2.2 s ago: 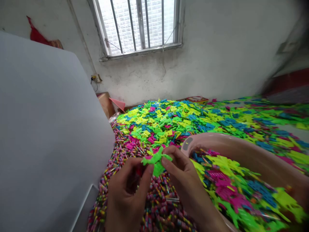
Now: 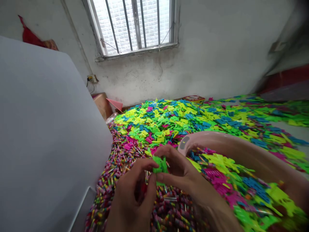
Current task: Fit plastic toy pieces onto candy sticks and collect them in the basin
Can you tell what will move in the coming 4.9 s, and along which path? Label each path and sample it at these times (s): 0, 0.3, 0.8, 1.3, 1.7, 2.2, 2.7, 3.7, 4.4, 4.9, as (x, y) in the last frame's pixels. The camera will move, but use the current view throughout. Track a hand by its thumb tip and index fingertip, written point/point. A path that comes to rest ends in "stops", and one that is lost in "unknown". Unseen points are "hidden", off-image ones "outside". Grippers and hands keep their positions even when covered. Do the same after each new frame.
green plastic toy piece: (160, 166) (163, 167) (159, 172) (157, 168) (158, 167) (161, 166) (161, 169) (159, 170) (163, 164) (167, 164)
colorful candy stick: (143, 188) (142, 182) (141, 165) (138, 166) (136, 169) (139, 168) (138, 172) (143, 170) (149, 160) hidden
left hand: (155, 174)/(156, 169) (155, 166)/(152, 163) (148, 161)/(150, 158) (148, 162)/(147, 156) (147, 164)/(147, 160) (148, 162)/(149, 159) (147, 165)/(149, 167) (144, 171)/(151, 163) (152, 165)/(153, 153) (171, 174)/(158, 160)
right hand: (156, 175)/(155, 157) (155, 167)/(158, 163) (153, 162)/(155, 161) (147, 165)/(148, 163) (148, 167)/(149, 163) (150, 166)/(152, 164) (148, 171)/(151, 169) (147, 172)/(149, 169) (153, 157)/(154, 160) (156, 156)/(158, 158)

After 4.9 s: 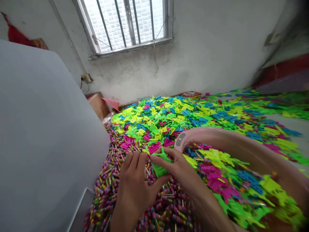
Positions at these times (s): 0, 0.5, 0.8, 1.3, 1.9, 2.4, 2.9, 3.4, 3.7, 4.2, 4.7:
left hand: (166, 172)/(153, 159) (168, 171)/(156, 164) (167, 170)/(156, 160) (148, 160)/(143, 140) (141, 165)/(145, 145) (153, 177)/(154, 163) (151, 176)/(153, 175) (149, 166)/(153, 164) (151, 163)/(155, 163) (154, 181)/(156, 180) (152, 162)/(156, 163)
right hand: (150, 155)/(153, 157) (152, 154)/(154, 154) (155, 155)/(157, 156) (190, 137)/(193, 136) (156, 153)/(159, 146) (162, 155)/(164, 148) (164, 154)/(162, 150) (160, 151)/(162, 145) (160, 150)/(162, 144) unknown

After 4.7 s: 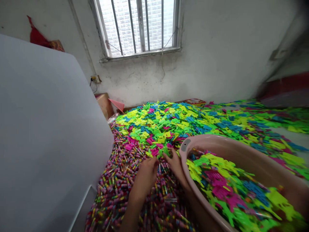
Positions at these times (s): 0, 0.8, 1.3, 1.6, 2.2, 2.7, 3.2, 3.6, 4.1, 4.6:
green plastic toy piece: (164, 152) (153, 159) (155, 158) (154, 159) (152, 157) (157, 152) (154, 149) (156, 147) (161, 150) (166, 152)
colorful candy stick: hidden (140, 157) (142, 159) (139, 160) (137, 160) (140, 159) (143, 161) (147, 161) (142, 160) (136, 159)
left hand: (156, 164)/(161, 166) (147, 151)/(147, 149) (150, 151)/(151, 155) (150, 152)/(149, 155) (147, 150)/(146, 153) (148, 151)/(149, 155) (154, 154)/(153, 156) (156, 155)/(157, 157) (147, 153)/(152, 151) (149, 150)/(144, 153)
right hand: (164, 149)/(166, 145) (150, 156)/(152, 157) (152, 156)/(162, 161) (154, 152)/(155, 161) (153, 155)/(156, 162) (154, 156)/(155, 157) (158, 149)/(152, 154) (156, 151)/(153, 156) (156, 154)/(155, 148) (157, 153)/(156, 151)

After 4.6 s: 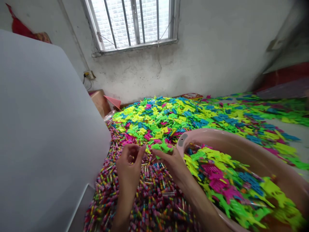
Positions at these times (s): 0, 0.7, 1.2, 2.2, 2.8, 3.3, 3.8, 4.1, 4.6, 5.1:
colorful candy stick: (132, 157) (142, 153) (142, 155) (143, 155) (152, 151) hidden hidden hidden hidden hidden
left hand: (145, 147)/(140, 150) (148, 150)/(149, 146) (151, 151)/(149, 147) (149, 154)/(149, 151) (155, 155)/(153, 144) (156, 159)/(151, 152) (155, 158)/(152, 153) (155, 158)/(152, 148) (156, 158)/(153, 154) (155, 158)/(154, 155)
right hand: (153, 149)/(153, 148) (152, 151)/(150, 148) (154, 148)/(153, 149) (151, 150)/(154, 156) (155, 145)/(155, 147) (150, 148)/(151, 152) (150, 148)/(153, 154) (152, 147)/(153, 151) (153, 147)/(154, 153) (153, 146)/(154, 154)

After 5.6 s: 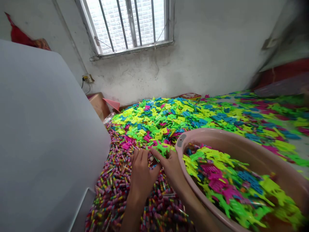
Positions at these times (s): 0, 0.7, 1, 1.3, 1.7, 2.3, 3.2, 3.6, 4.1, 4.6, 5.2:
yellow plastic toy piece: hidden hidden hidden hidden (163, 150) (153, 150) (153, 153) (158, 148) (160, 152) (157, 155) (156, 160)
colorful candy stick: hidden hidden hidden hidden hidden hidden hidden hidden (152, 162) (139, 159) (143, 160)
left hand: (155, 159)/(154, 156) (153, 154)/(154, 149) (152, 154)/(154, 151) (159, 175)/(158, 168) (161, 190)/(159, 178) (151, 155)/(151, 152) (147, 151)/(147, 151) (158, 181)/(157, 174) (154, 172)/(158, 170) (148, 152)/(142, 157) (148, 151)/(149, 147)
right hand: (151, 148)/(152, 153) (173, 144)/(172, 136) (156, 151)/(157, 145) (163, 155)/(162, 151) (163, 150)/(163, 149) (155, 146)/(156, 145) (152, 150)/(154, 145) (154, 148)/(161, 144) (153, 150)/(155, 145) (154, 149)/(159, 147) (151, 153)/(151, 152)

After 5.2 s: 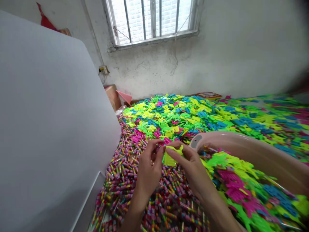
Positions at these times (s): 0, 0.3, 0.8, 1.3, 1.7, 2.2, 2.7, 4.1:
yellow plastic toy piece: (172, 156) (171, 158) (172, 158) (172, 159) (172, 163) (171, 162) (173, 159) (173, 160)
colorful candy stick: (156, 154) (155, 152) (155, 153) (157, 152) (157, 154) (155, 154) (157, 153) (162, 152)
left hand: (163, 146)/(164, 142) (163, 146)/(163, 145) (161, 145)/(164, 151) (164, 150)/(164, 151) (163, 154)/(166, 155) (162, 152)/(165, 151) (165, 151)/(166, 150) (177, 170)/(168, 152)
right hand: (167, 148)/(166, 147) (164, 151)/(164, 151) (164, 150)/(166, 150) (164, 151)/(165, 153) (163, 154)/(165, 156) (163, 152)/(165, 153) (165, 150)/(167, 153) (165, 151)/(167, 154)

